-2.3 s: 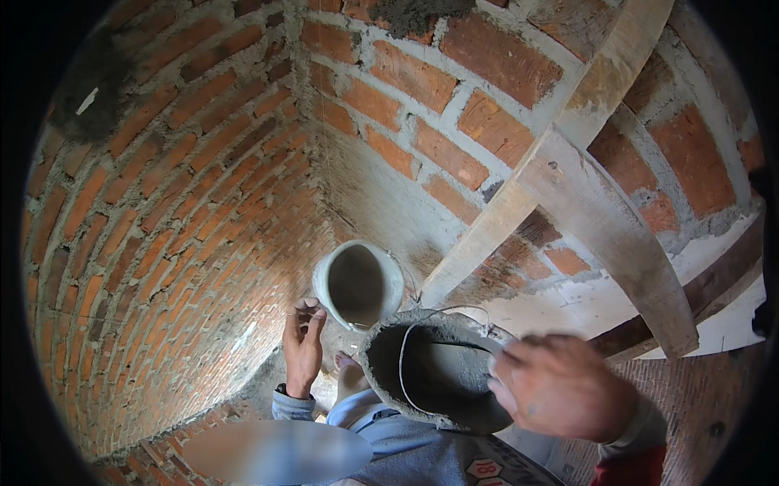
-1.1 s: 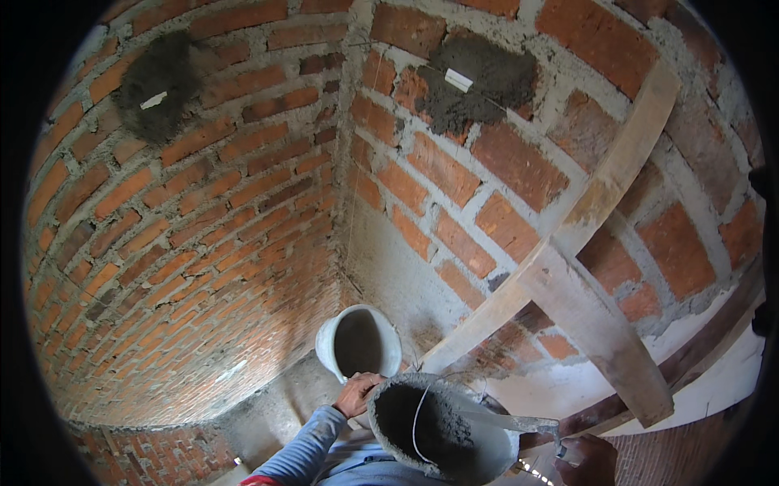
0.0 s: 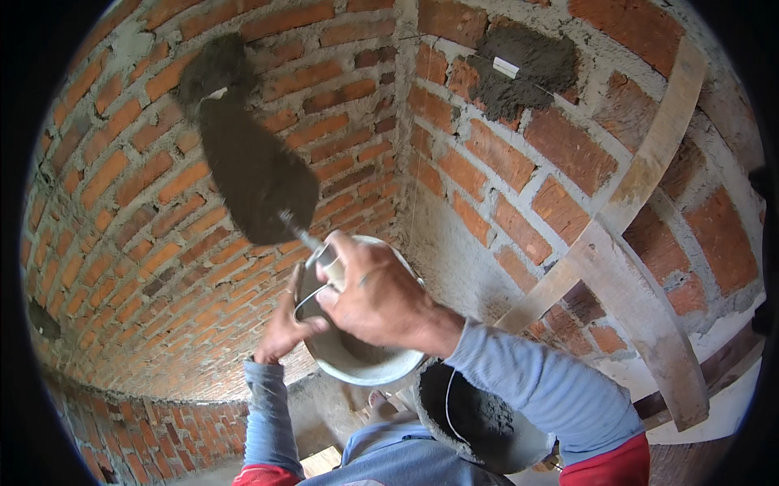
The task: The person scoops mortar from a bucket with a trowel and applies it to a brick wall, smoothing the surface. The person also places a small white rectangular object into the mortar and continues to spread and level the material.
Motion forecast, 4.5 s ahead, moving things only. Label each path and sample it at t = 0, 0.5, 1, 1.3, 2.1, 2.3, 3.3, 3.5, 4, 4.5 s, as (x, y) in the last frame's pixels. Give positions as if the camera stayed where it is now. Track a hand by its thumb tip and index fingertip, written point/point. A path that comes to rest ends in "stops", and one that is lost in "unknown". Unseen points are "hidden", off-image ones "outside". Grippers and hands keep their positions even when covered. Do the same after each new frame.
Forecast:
pointed steel trowel with wooden handle: (270, 198) (316, 125) (385, 274) (376, 299) (372, 243) (286, 276) (392, 303) (383, 305) (369, 183) (527, 81)
pale plastic bucket of dry cement: (362, 318) (356, 303) (301, 265) (323, 260) (314, 255) (334, 246) (347, 268) (334, 266) (334, 307) (358, 341)
left hand: (334, 329)/(303, 266) (307, 302)/(281, 263) (264, 300)/(221, 256) (285, 296)/(234, 251) (273, 282)/(232, 256) (275, 286)/(237, 261) (309, 302)/(266, 262) (295, 298)/(256, 261) (306, 314)/(288, 286) (333, 343)/(334, 335)
right hand: (321, 290)/(336, 269) (335, 204)/(364, 189) (417, 293)/(428, 284) (405, 314)/(412, 304) (435, 273)/(453, 261) (418, 300)/(432, 276) (436, 311)/(439, 298) (444, 310)/(451, 297) (488, 215)/(495, 204) (576, 96)/(584, 96)

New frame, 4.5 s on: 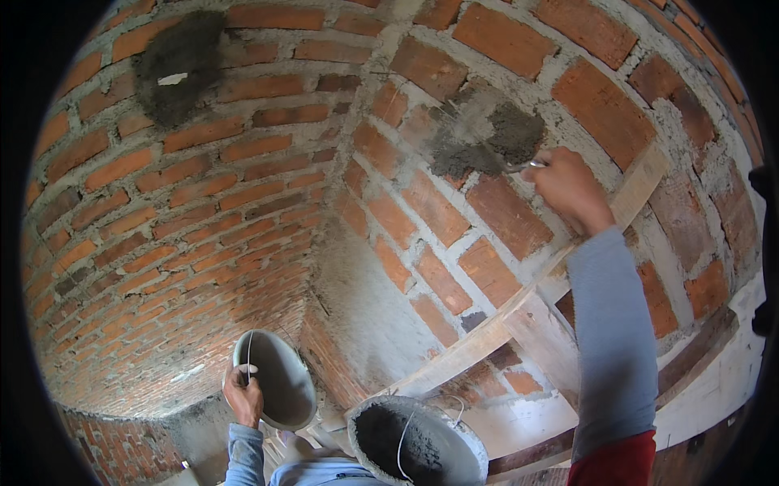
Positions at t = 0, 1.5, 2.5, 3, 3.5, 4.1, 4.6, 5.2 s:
pointed steel trowel with wooden handle: (489, 148) hidden (518, 99) (507, 84) (509, 97) (509, 87) (514, 85) (504, 89)
pale plastic bucket of dry cement: (274, 379) (297, 381) (328, 357) (318, 352) stops
left hand: (248, 380)/(250, 371) (327, 382)/(323, 387) (360, 393)/(344, 398) (539, 249)/(525, 233) (573, 249)/(552, 237) (577, 243)/(560, 235) (578, 242)/(563, 236) (576, 241)/(570, 229)
right hand: (534, 173)/(539, 172) (558, 168)/(558, 169) (569, 110)/(573, 96) (558, 71)/(545, 65) (555, 68)/(538, 64) (556, 70)/(544, 63) (565, 70)/(549, 60) (546, 70)/(535, 68)

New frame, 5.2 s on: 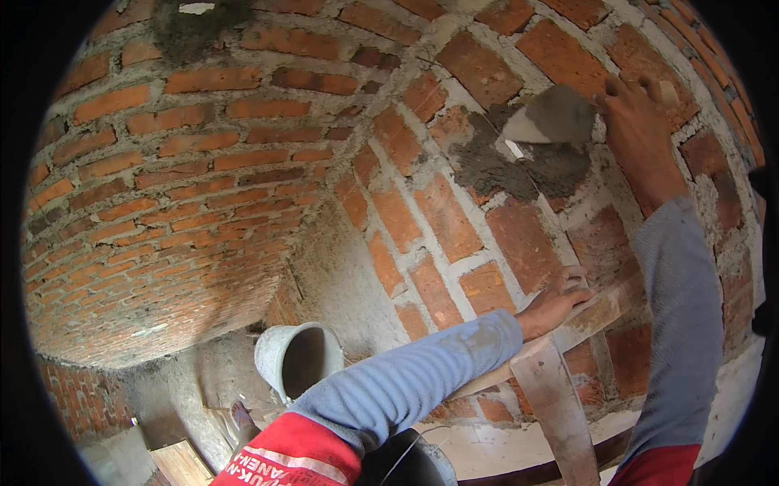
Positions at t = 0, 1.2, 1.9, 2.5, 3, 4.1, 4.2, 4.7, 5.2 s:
pointed steel trowel with wooden handle: (561, 117) (545, 110) (548, 118) (546, 142) (567, 148) (542, 128) (539, 128) (577, 134) (594, 114)
left hand: (589, 289)/(582, 273) (596, 290)/(584, 269) (595, 290)/(584, 269) (595, 292)/(582, 268) (574, 283)/(579, 280) (579, 293)/(584, 284) (578, 292)/(583, 285) (570, 294)/(571, 288) (499, 191)/(491, 168)
right hand: (611, 112)/(599, 107) (586, 105)/(578, 101) (592, 114)/(588, 109) (590, 128)/(588, 130) (625, 141)/(616, 137) (590, 126)/(584, 127) (585, 126)/(580, 127) (634, 146)/(623, 138) (631, 155)/(642, 143)

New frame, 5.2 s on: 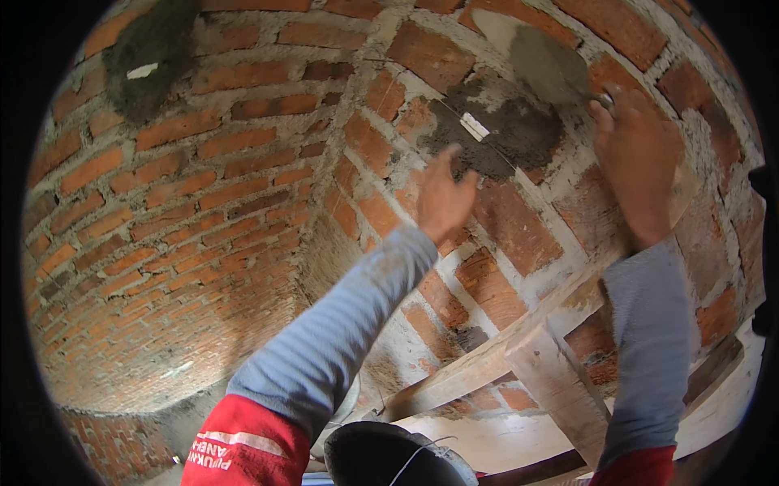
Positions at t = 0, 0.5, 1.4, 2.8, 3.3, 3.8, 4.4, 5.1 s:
pointed steel trowel with wooden handle: (550, 69) (557, 89) (555, 98) (539, 95) (556, 94) (559, 95) (552, 97) (546, 100)
left hand: (472, 175)/(461, 152) (450, 148)/(451, 136) (444, 147)/(454, 140) (461, 165)/(474, 132) (466, 169)/(468, 130) (462, 164)/(461, 124) (466, 172)/(472, 133) (465, 167)/(460, 127)
right hand: (601, 105)/(611, 89) (588, 108)/(601, 98) (593, 123)/(602, 125) (569, 113)/(591, 103) (572, 115)/(611, 95) (573, 116)/(610, 95) (573, 117)/(603, 102) (568, 118)/(592, 112)

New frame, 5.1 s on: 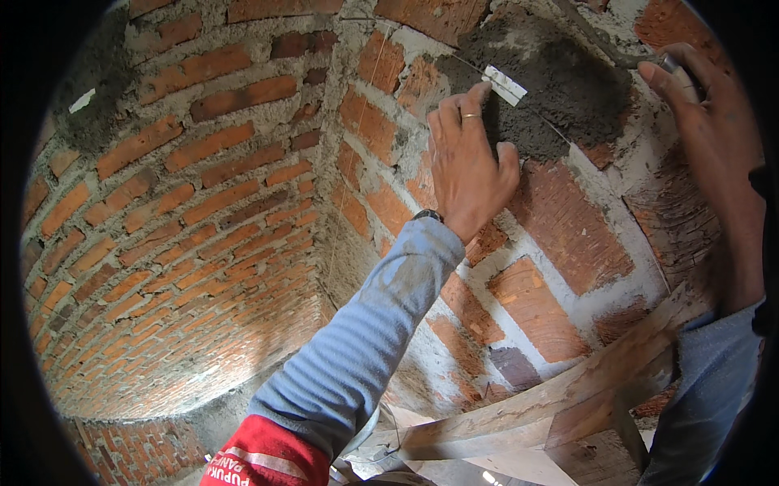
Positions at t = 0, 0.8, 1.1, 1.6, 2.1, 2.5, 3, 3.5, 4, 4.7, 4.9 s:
pointed steel trowel with wooden handle: (602, 43) (597, 42) (558, 45) (608, 38) (572, 44) (598, 44) (625, 78) (583, 35) outside outside outside
left hand: (495, 145)/(483, 89) (518, 155)/(519, 116) (608, 229)/(587, 213) (638, 230)/(618, 212) (651, 248)/(629, 219) (652, 255)/(629, 220) (653, 254)/(629, 218) (648, 252)/(621, 222) (651, 256)/(623, 225) (507, 153)/(488, 134) (484, 120)/(471, 103)
right hand: (642, 70)/(665, 65) (649, 74)/(666, 66) (661, 75)/(661, 45) unknown

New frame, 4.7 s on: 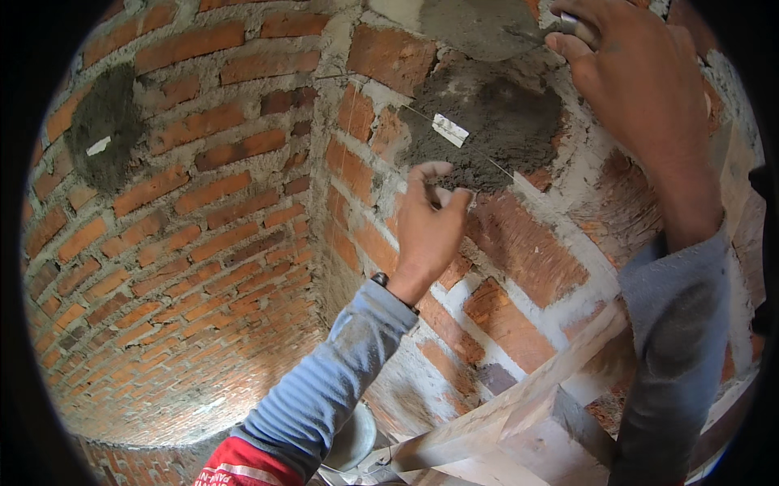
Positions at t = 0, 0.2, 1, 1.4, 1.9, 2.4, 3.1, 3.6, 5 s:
pointed steel trowel with wooden handle: (484, 24) (504, 28) (499, 25) (497, 29) (502, 29) (504, 65) hidden hidden (291, 459)
pale plastic bucket of dry cement: (349, 437) (349, 437) (349, 437) (349, 437) (349, 437) (349, 437) (297, 415) (294, 439) outside
left hand: (460, 188)/(445, 173) (440, 162)/(429, 147) (459, 176)/(446, 148) (462, 179)/(451, 148) (433, 196)/(427, 166) (304, 404)/(294, 392) (318, 441)/(295, 421) (285, 436)/(276, 415) (212, 478)/(193, 456)
right hand: (571, 37)/(594, 44) (587, 38)/(607, 44) (576, 46)/(585, 23) (574, 46)/(585, 25) (588, 55)/(603, 54) (550, 57)/(551, 30) (585, 51)/(600, 33) unknown

